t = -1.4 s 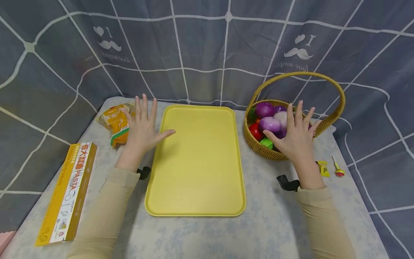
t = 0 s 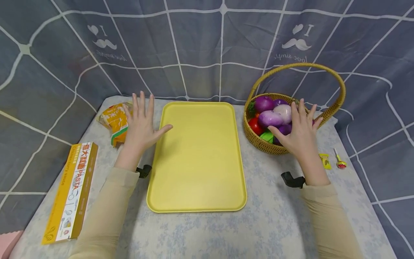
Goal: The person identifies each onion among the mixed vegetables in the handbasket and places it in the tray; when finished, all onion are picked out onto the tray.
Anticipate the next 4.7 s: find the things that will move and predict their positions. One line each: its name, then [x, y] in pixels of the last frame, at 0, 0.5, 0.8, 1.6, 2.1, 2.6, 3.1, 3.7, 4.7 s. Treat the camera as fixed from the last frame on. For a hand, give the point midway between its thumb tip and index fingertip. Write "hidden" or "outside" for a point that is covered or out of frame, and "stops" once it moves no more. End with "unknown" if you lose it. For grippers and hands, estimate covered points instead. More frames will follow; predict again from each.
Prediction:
purple onion: [286, 135] [286, 135] [286, 135] [285, 134] [285, 129] [220, 116] [189, 121] [184, 116] [185, 119]
left hand: [158, 110] [152, 124] [152, 137] [155, 148] [158, 148] stops
right hand: [279, 115] [287, 123] [289, 127] [285, 130] [284, 124] [219, 113] [187, 116] [186, 116] [276, 126]

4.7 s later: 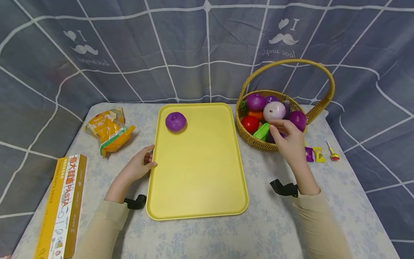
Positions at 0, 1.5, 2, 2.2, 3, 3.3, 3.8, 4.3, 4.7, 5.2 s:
dark purple onion with a pale side: hidden [274, 127] [227, 118] [212, 116] [200, 121] stops
right hand: [267, 124] [272, 123] [227, 115] [212, 115] [198, 119] [198, 118] [216, 111] [278, 111] [296, 116] [292, 117]

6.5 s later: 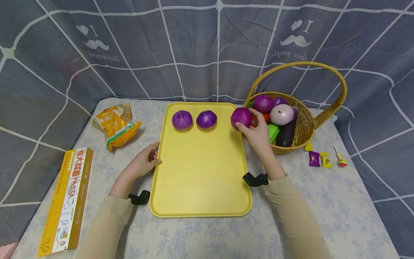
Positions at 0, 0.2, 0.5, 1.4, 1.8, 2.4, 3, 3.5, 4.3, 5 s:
magenta onion: [241, 119] [231, 122] [225, 124] [223, 120] stops
white peeled onion: [281, 114] [281, 114] [281, 114] [281, 114] [281, 114] [281, 114] [282, 114] [282, 114] [204, 134] [182, 139]
right hand: [242, 116] [232, 119] [226, 120] [226, 123] [256, 121] [291, 111] [284, 111] [282, 112] [205, 132] [183, 138]

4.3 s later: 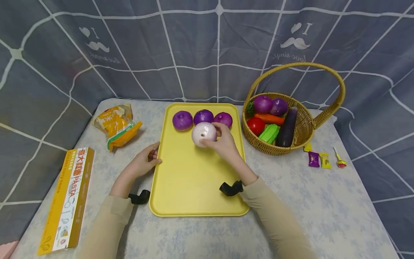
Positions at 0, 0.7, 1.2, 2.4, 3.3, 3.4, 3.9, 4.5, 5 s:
white peeled onion: [204, 135] [182, 139] [183, 138] [183, 135] stops
reddish purple onion: [263, 104] [263, 104] [263, 104] [262, 104] [262, 104] [263, 104] [264, 110] [226, 129] [208, 135]
right hand: [205, 132] [184, 138] [190, 134] [266, 97] [263, 104] [264, 104] [264, 110] [225, 128] [205, 135]

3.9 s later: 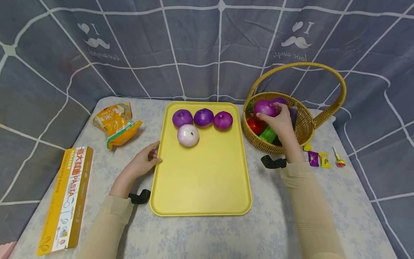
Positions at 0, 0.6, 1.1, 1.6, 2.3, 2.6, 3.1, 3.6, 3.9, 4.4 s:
reddish purple onion: [265, 110] [227, 129] [209, 135] [204, 135] stops
right hand: [265, 109] [226, 128] [206, 134] [203, 134] [235, 113] [268, 99] [282, 95] [275, 103] [275, 104] [277, 98]

